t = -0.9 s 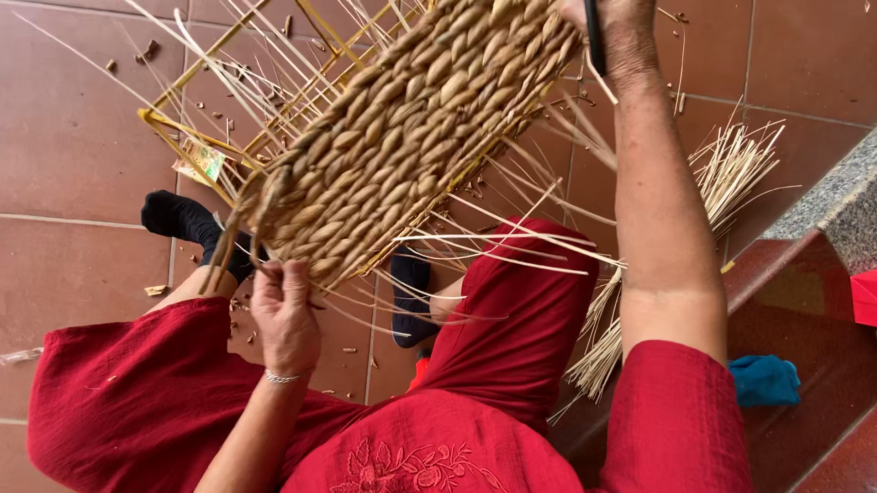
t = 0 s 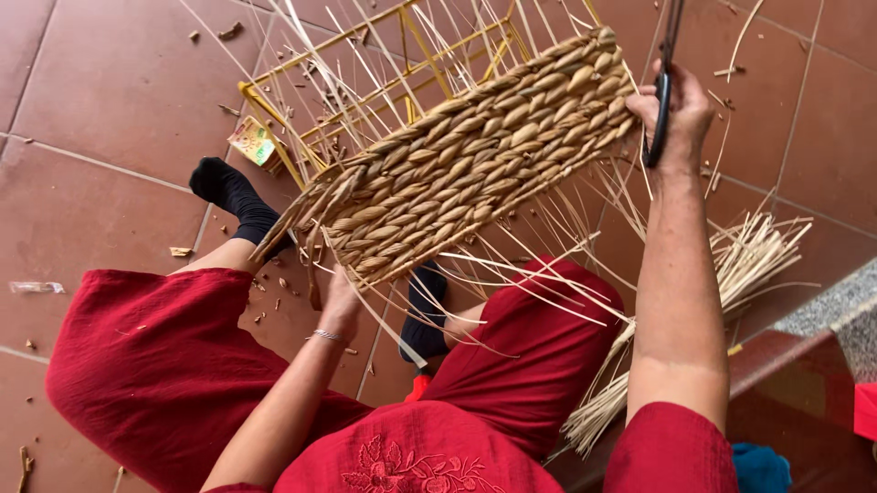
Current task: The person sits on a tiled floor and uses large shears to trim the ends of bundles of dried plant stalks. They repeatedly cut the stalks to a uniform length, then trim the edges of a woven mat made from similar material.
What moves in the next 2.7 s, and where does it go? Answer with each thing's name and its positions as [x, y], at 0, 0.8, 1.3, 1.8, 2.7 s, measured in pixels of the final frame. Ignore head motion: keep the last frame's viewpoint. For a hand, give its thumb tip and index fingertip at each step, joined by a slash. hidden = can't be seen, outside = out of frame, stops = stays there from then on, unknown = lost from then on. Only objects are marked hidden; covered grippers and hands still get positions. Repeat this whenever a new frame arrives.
woven basket with yellow wire frame: [438, 144] [688, 123] [659, 122] stops
large black-handled shears: [665, 79] [876, 229] outside [462, 117] [408, 160]
left hand: [367, 259]/[367, 250] [534, 138]/[525, 118] [360, 153]/[369, 149] [312, 136]/[325, 132] [342, 262]/[338, 247]
right hand: [633, 97]/[660, 62] [838, 196]/outside outside [504, 98]/[439, 119] [410, 157]/[389, 169]

